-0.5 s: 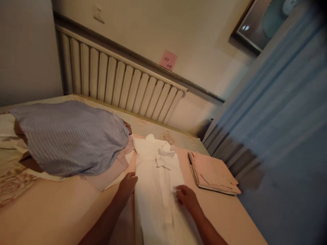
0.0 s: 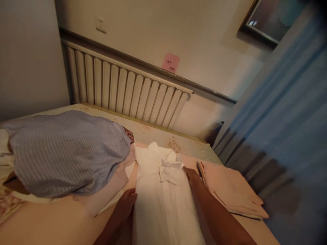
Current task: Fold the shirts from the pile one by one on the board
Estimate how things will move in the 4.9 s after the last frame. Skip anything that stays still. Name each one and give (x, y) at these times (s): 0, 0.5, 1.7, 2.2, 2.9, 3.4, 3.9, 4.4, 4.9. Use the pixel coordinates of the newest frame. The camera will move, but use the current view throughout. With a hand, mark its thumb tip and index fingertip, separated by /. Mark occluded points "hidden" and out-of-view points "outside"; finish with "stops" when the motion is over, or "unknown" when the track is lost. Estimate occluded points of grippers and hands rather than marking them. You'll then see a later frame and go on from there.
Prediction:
white shirt: (163, 201) hidden (170, 199) (172, 200) (170, 209) (170, 209) (172, 214) (165, 216) (166, 215)
left hand: (138, 193)/(140, 191) (141, 193)/(138, 190) (143, 199)/(143, 196) (145, 199)/(144, 197) (143, 202)/(142, 198) outside outside outside outside

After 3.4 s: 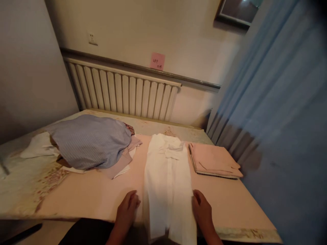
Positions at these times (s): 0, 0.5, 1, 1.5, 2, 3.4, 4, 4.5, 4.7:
white shirt: (168, 180) (168, 183) (164, 184) stops
left hand: (137, 195)/(137, 193) (147, 237)/(154, 214) (123, 235)/(124, 223) (123, 239)/(125, 224) (124, 243)/(128, 227) unknown
right hand: (194, 196)/(194, 191) (191, 216)/(188, 219) (200, 218)/(198, 214) (145, 229)/(146, 225) (148, 227)/(145, 228) (174, 205)/(170, 195) (174, 165)/(172, 160) (186, 157)/(184, 155) (190, 161)/(187, 156)

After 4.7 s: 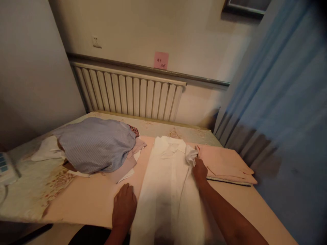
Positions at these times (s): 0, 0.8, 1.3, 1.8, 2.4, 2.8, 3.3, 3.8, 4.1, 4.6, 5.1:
white shirt: (169, 188) (168, 186) (164, 184) (165, 182) (166, 182) (168, 182) (170, 186) (171, 189) stops
left hand: (131, 193)/(133, 188) (131, 194)/(132, 188) (129, 195)/(132, 189) (130, 195)/(133, 189) (129, 195)/(133, 189) (129, 195)/(132, 189) (130, 195)/(132, 188) (129, 204)/(131, 197) (126, 238)/(125, 232) (133, 233)/(136, 238) (132, 238)/(132, 230)
right hand: (196, 164)/(193, 159) (173, 163)/(171, 163) (173, 147)/(175, 145) (149, 155)/(148, 155) (175, 149)/(173, 149) (183, 155)/(182, 157) (189, 159)/(191, 156) (153, 193)/(153, 181) (153, 194)/(155, 182) unknown

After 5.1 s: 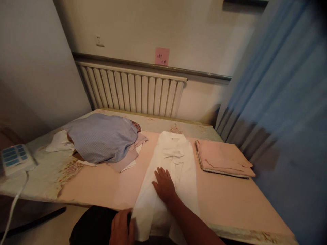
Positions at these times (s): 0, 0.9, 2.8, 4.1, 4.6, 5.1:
white shirt: (170, 180) (174, 172) (172, 165) (172, 170) (170, 178) (169, 182)
left hand: (133, 217)/(133, 211) (165, 157)/(166, 152) (163, 161)/(171, 157) (167, 162)/(171, 156) (172, 187)/(175, 180) (177, 211)/(178, 198)
right hand: (153, 181)/(154, 171) (158, 178)/(154, 174) (182, 143)/(181, 142) (192, 177)/(191, 169) (195, 180)/(192, 173) (195, 181)/(193, 174)

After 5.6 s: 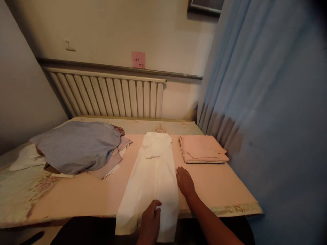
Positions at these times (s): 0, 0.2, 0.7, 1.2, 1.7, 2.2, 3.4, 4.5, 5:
white shirt: (154, 180) (153, 180) (153, 179) (153, 176) (152, 177) (153, 179) (152, 182) (153, 168) (153, 170)
left hand: (157, 210)/(161, 206) (155, 217)/(159, 211) (164, 198)/(169, 188) (167, 192)/(169, 180) (169, 194)/(169, 182) (150, 212)/(155, 199) (120, 211)/(131, 198) (134, 172)/(138, 178) unknown
right hand: (178, 174)/(176, 169) (178, 174)/(176, 169) (176, 178)/(172, 169) (174, 178)/(170, 173) (173, 180)/(168, 174) (175, 193)/(170, 186) (177, 215)/(169, 205) (172, 170)/(172, 176) (172, 180)/(172, 182)

